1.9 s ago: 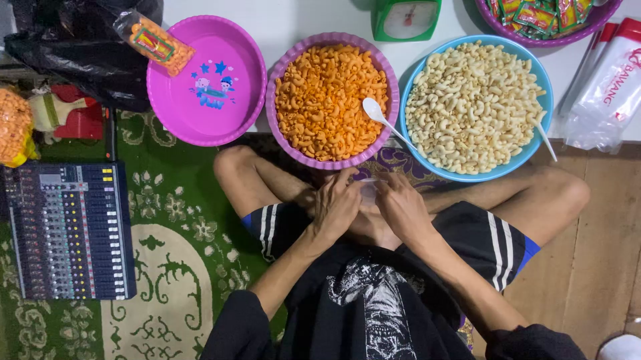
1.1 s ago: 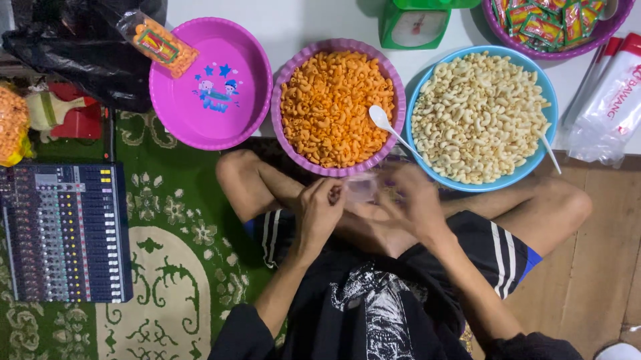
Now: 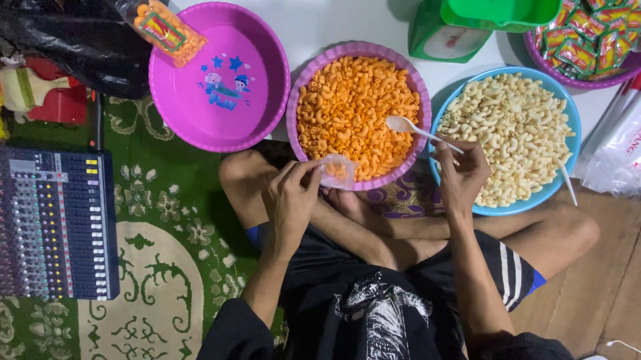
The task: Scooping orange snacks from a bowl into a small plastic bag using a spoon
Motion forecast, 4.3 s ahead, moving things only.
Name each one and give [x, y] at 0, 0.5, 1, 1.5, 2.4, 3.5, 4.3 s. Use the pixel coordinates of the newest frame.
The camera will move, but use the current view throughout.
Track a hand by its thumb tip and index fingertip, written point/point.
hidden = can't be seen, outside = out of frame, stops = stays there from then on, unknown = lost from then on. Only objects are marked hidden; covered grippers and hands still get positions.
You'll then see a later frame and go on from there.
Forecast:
small clear plastic bag: [338, 172] [333, 174] [335, 177] [340, 179] [357, 193] [353, 178] [369, 184]
white plastic spoon: [422, 132] [413, 137] [412, 138] [422, 140] [375, 209] [429, 134] [392, 199]
left hand: [324, 166]/[320, 162] [316, 170]/[316, 165] [319, 173]/[318, 172] [326, 175]/[323, 174] [342, 188]/[340, 186] [337, 174]/[333, 173] [352, 178]/[349, 178]
right hand: [440, 142]/[444, 143] [442, 146]/[435, 141] [434, 145]/[430, 139] [448, 146]/[443, 142] [401, 234]/[386, 222] [452, 143]/[447, 140] [412, 216]/[399, 212]

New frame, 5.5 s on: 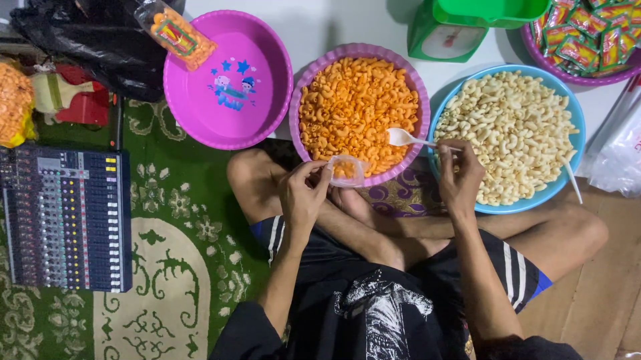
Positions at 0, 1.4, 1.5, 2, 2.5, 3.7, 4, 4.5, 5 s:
small clear plastic bag: [347, 171] [375, 184] [375, 184] [352, 178] [351, 176] [364, 171] [370, 170] [374, 173] [359, 164]
white plastic spoon: [421, 142] [399, 200] [406, 200] [441, 167] [420, 160] [431, 156] [413, 175] [401, 190] [441, 156]
left hand: [329, 167]/[328, 166] [358, 180]/[356, 177] [359, 180]/[358, 177] [338, 174]/[334, 172] [337, 173]/[334, 170] [349, 167]/[347, 165] [352, 165]/[350, 163] [360, 169]/[359, 165] [346, 161]/[345, 158]
right hand: [447, 145]/[441, 143] [420, 221]/[404, 212] [428, 223]/[412, 213] [463, 177]/[459, 169] [436, 163]/[433, 160] [456, 165]/[455, 158] [438, 184]/[436, 179] [427, 213]/[414, 205] [470, 175]/[462, 170]

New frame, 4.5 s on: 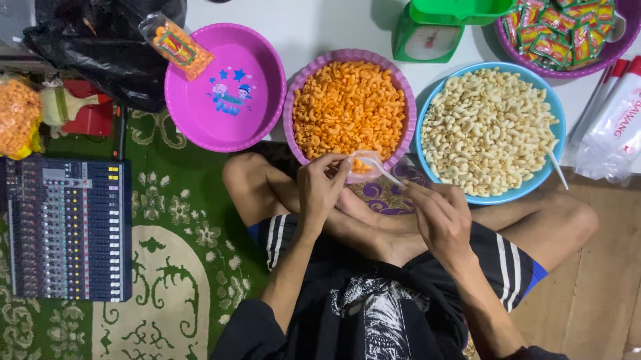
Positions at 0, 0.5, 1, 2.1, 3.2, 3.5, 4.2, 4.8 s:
small clear plastic bag: [364, 165] [350, 158] [340, 157] [375, 162] [374, 189] [382, 197] [379, 201] [377, 193]
white plastic spoon: [388, 175] [424, 144] [405, 126] [401, 174] [398, 139] stops
left hand: [351, 161]/[350, 157] [337, 155]/[336, 153] [326, 155]/[327, 154] [362, 159]/[363, 157] [363, 183]/[364, 181] [371, 189]/[370, 189] [361, 203]/[361, 206] [367, 198]/[373, 190]
right hand: [415, 197]/[402, 190] [454, 161]/[446, 157] [423, 131]/[419, 127] [426, 197]/[413, 190] [404, 177]/[412, 167] [391, 193]/[397, 196] [395, 209]/[401, 213] [388, 203]/[389, 190]

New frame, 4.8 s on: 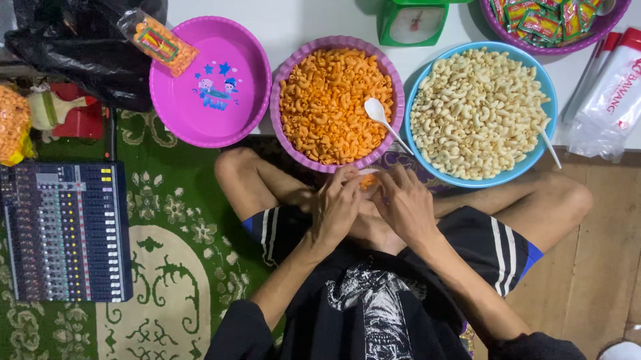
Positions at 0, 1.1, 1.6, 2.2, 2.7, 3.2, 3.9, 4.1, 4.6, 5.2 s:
small clear plastic bag: [368, 181] [362, 196] [358, 199] [357, 199] [335, 176] [290, 153] [289, 146] [289, 147] [293, 149] [311, 157]
white plastic spoon: [388, 125] [388, 125] [388, 125] [388, 125] [387, 125] [390, 110] [381, 91] [386, 96] [389, 104] [399, 106]
left hand: [358, 186]/[363, 178] [373, 219]/[371, 175] [373, 215]/[367, 178] [361, 210]/[361, 180] [348, 187]/[339, 163] [309, 153]/[289, 140] [306, 146]/[290, 134] [307, 147]/[292, 135] [312, 150]/[294, 136] [330, 163]/[313, 142]
right hand: [379, 190]/[379, 178] [366, 221]/[367, 203] [366, 228]/[366, 207] [378, 208]/[379, 200] [397, 148]/[409, 142] [396, 120]/[401, 114] [394, 91]/[389, 91] [401, 91]/[398, 95] [402, 96]/[399, 101] [416, 98]/[409, 103]

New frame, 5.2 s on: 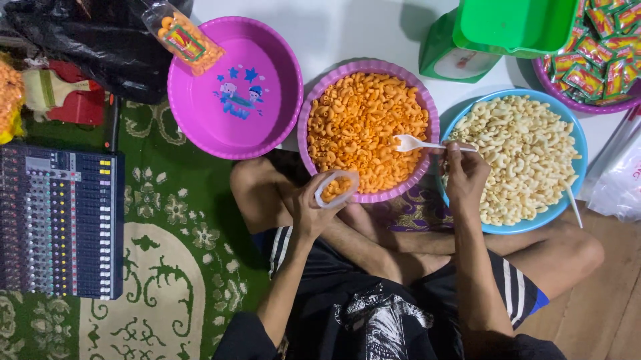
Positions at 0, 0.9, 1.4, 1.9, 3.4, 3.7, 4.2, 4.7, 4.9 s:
small clear plastic bag: [337, 189] [380, 206] [383, 215] [342, 192] [348, 188] [358, 192] [374, 210] [373, 216] [367, 211]
white plastic spoon: [432, 145] [417, 227] [411, 242] [449, 159] [434, 141] [445, 167] [412, 234] [417, 247] [414, 232]
left hand: [355, 197]/[341, 174] [401, 223]/[390, 189] [402, 233]/[394, 200] [365, 204]/[347, 178] [367, 197]/[350, 170] [378, 204]/[363, 173] [394, 232]/[384, 193] [397, 236]/[386, 197] [390, 228]/[379, 195]
right hand: [453, 143]/[444, 145] [429, 237]/[422, 236] [423, 248]/[418, 246] [470, 162]/[464, 161] [455, 134]/[442, 138] [474, 161]/[459, 166] [428, 242]/[421, 240] [430, 253]/[422, 248] [434, 239]/[428, 237]

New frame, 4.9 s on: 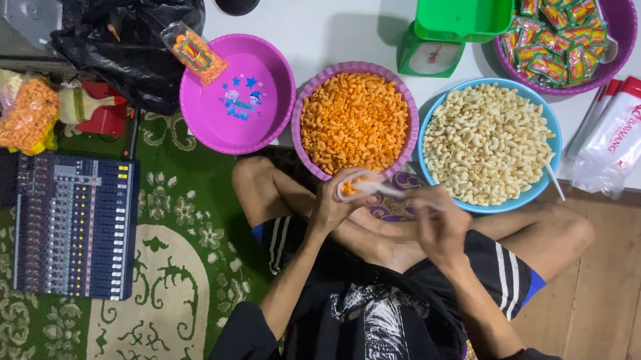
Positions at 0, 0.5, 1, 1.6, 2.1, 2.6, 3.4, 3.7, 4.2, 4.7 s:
small clear plastic bag: [357, 186] [326, 166] [323, 164] [347, 167] [362, 177] [357, 179] [326, 137] [326, 144] [330, 159] [349, 164]
white plastic spoon: [396, 193] [411, 130] [403, 126] [412, 143] [398, 174] [393, 176] [409, 147] [404, 147] [398, 142] [414, 146]
left hand: [379, 201]/[367, 171] [343, 171]/[327, 152] [342, 172]/[325, 149] [365, 180]/[350, 152] [382, 193]/[369, 157] [378, 193]/[365, 163] [350, 142]/[328, 119] [350, 151]/[331, 128] [350, 168]/[335, 144] [369, 174]/[354, 147]
right hand: [414, 198]/[409, 197] [428, 128]/[423, 129] [420, 120]/[410, 124] [437, 136]/[426, 140] [411, 185]/[408, 184] [409, 183]/[407, 186] [425, 143]/[420, 147] [420, 145]/[413, 147] [409, 138]/[402, 139] [433, 143]/[427, 142]

